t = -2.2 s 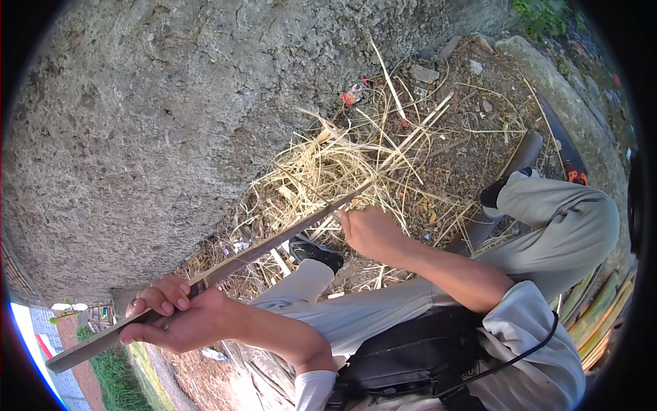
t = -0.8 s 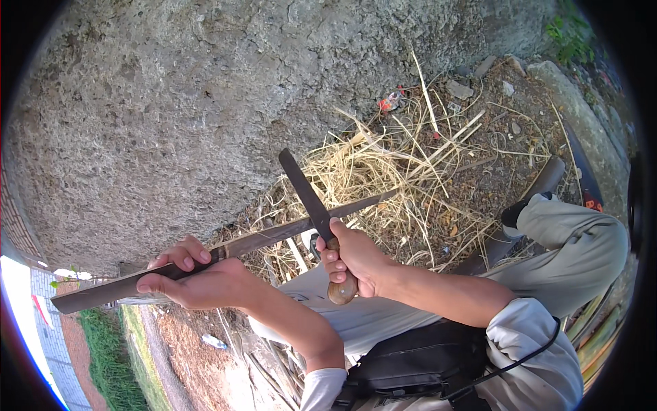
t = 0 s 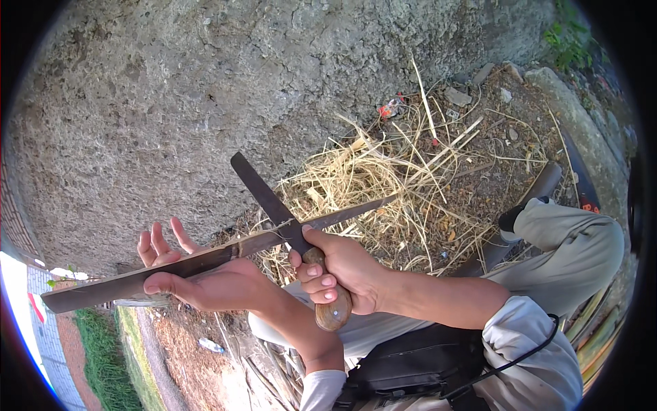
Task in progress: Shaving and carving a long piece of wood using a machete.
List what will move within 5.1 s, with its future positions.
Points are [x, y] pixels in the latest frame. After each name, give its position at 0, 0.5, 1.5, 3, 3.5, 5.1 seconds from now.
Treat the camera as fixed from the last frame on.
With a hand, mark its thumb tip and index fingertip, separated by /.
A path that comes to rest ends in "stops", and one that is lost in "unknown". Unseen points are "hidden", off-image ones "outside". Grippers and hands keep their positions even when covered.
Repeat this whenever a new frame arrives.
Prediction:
long flat bamboo strip: [246, 246] [252, 255] [362, 165] [217, 141] [249, 202] [277, 221]
machete with wooden handle: [287, 228] [419, 157] [471, 138] [463, 144] [404, 179] [369, 214]
left hand: [145, 300]/[174, 259] [144, 319]/[151, 299] [229, 237]/[235, 228] [101, 121]/[109, 104] [181, 206]/[180, 197] [161, 268]/[201, 269]
right hand: [307, 229]/[297, 257] [421, 160]/[411, 183] [442, 124]/[443, 122] [456, 153]/[466, 148] [402, 190]/[418, 191] [370, 212]/[377, 225]

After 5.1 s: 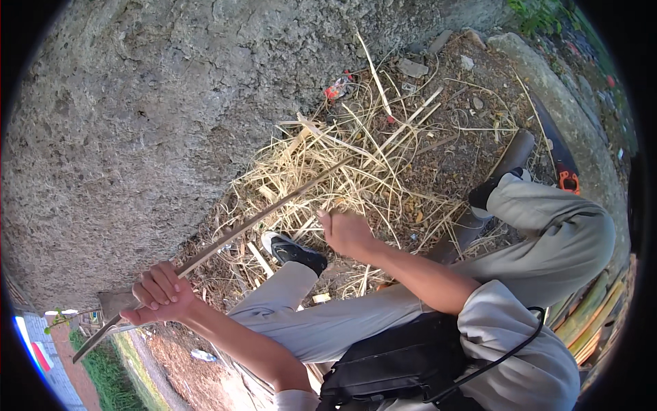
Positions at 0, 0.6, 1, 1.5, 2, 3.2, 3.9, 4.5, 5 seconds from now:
long flat bamboo strip: [221, 242] [222, 246] [221, 243] [229, 265] [227, 275] [231, 262] [215, 274] [213, 281] [214, 275]
machete with wooden handle: [322, 213] [351, 195] [300, 203] [304, 221] [300, 243] [282, 232] [269, 242] [252, 249] [255, 247]
left hand: [121, 314]/[158, 307] [123, 300]/[160, 302] [116, 302]/[146, 313] [118, 298]/[144, 313] [120, 325]/[150, 342] [114, 315]/[146, 333] [117, 309]/[146, 328] [123, 311]/[154, 333] [120, 307]/[150, 328]
right hand: [322, 212]/[333, 223] [345, 194]/[356, 215] [318, 210]/[332, 226] [313, 241]/[327, 243] [310, 237]/[322, 249] [289, 232]/[306, 254] [284, 248]/[303, 268] [282, 265]/[302, 270] [282, 266]/[303, 270]

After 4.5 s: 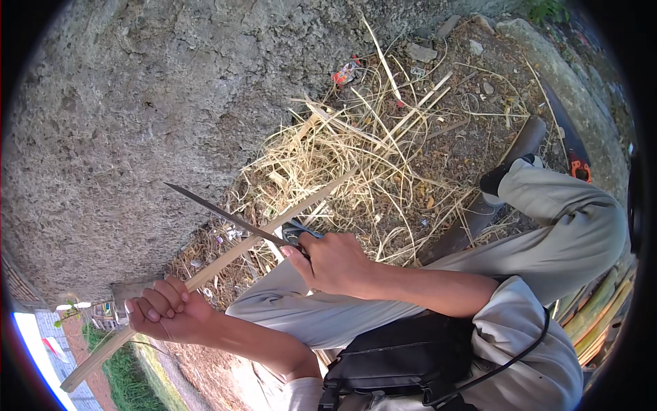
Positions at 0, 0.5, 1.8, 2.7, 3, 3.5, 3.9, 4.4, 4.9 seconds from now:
long flat bamboo strip: [218, 265] [219, 259] [229, 240] [223, 243] [223, 251] [223, 247] [224, 245] [224, 243] [228, 247]
machete with wooden handle: [259, 232] [261, 230] [333, 194] [308, 206] [270, 237] [284, 219] [276, 232] [286, 214] [266, 225]
left hand: [127, 298]/[158, 319] [125, 293]/[154, 314] [116, 274]/[145, 295] [117, 276]/[138, 289] [119, 289]/[143, 302] [121, 284]/[142, 299] [123, 281]/[143, 296] [118, 283]/[139, 299] [129, 297]/[151, 309]
right hand: [289, 249]/[310, 253] [289, 249]/[310, 254] [340, 202]/[353, 215] [326, 218]/[341, 223] [298, 249]/[316, 249] [314, 229]/[331, 233] [305, 244]/[322, 241] [317, 226]/[330, 231] [291, 242]/[295, 221]

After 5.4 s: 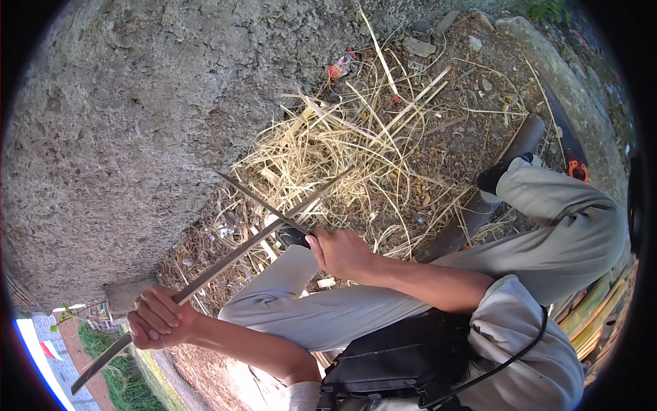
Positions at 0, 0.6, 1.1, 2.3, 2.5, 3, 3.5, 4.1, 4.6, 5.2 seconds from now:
long flat bamboo strip: [219, 266] [214, 270] [218, 261] [219, 249] [217, 248] [219, 257] [219, 254] [210, 250] [211, 244] [212, 269]
machete with wooden handle: [282, 218] [245, 255] [269, 228] [322, 197] [268, 227] [273, 224] [323, 213] [363, 190] [366, 190] [360, 187]
left hand: [130, 326]/[154, 332] [128, 326]/[152, 333] [115, 314]/[141, 328] [118, 290]/[139, 305] [116, 286]/[139, 304] [118, 299]/[144, 317] [117, 295]/[144, 313] [118, 276]/[140, 294] [113, 271]/[137, 291] [108, 335]/[134, 351]
right hand: [309, 237]/[319, 238] [289, 263]/[298, 261] [307, 239]/[315, 242] [332, 206]/[342, 220] [302, 239]/[315, 245] [309, 236]/[321, 236] [335, 217]/[344, 223] [375, 201]/[384, 211] stops

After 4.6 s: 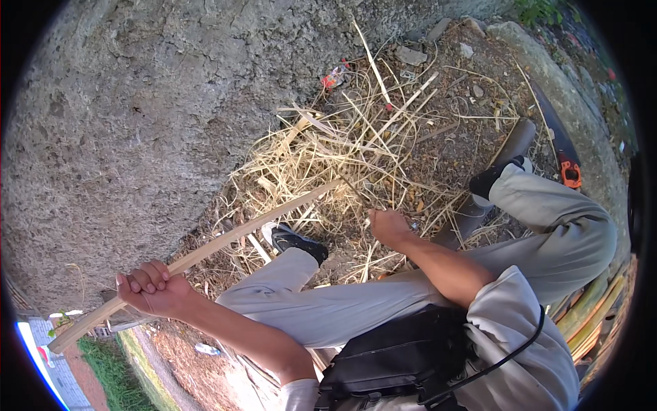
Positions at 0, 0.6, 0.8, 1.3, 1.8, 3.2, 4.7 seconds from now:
long flat bamboo strip: [210, 248] [212, 271] [212, 277] [216, 263] [216, 276] [287, 166] [396, 153]
machete with wooden handle: [360, 196] [355, 193] [352, 191] [328, 204] [362, 192] [418, 158] [478, 112]
left hand: [115, 272]/[138, 291] [108, 335]/[134, 350] [108, 347]/[136, 361] [107, 317]/[133, 333] [120, 344]/[140, 355] [180, 232]/[191, 238] [263, 212]/[261, 210]
right hand: [372, 208]/[379, 218] [369, 206]/[377, 219] [365, 202]/[375, 214] [351, 211]/[361, 220] [374, 199]/[383, 212] [389, 165]/[393, 173] [466, 107]/[458, 116]

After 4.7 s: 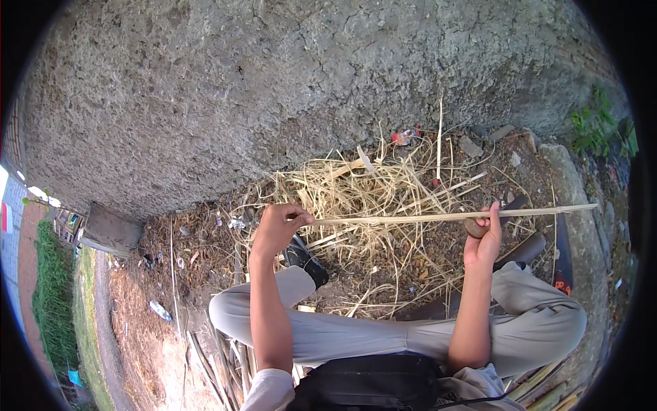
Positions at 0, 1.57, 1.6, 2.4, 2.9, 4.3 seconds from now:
long flat bamboo strip: [436, 217] [410, 211] [410, 209] [408, 212] [405, 212] [378, 219]
machete with wooden handle: [505, 210] [473, 232] [473, 232] [461, 234] [459, 235] [447, 240]
left hand: [310, 215]/[308, 214] [280, 207]/[274, 204] [286, 206]/[284, 200] [291, 191]/[295, 192] [290, 191]/[297, 195] [366, 217]/[371, 216]
right hand: [499, 203]/[490, 208] [493, 209]/[488, 218] [493, 210]/[489, 218] [483, 211]/[479, 217] [479, 212]/[476, 217] [467, 215]/[462, 218]

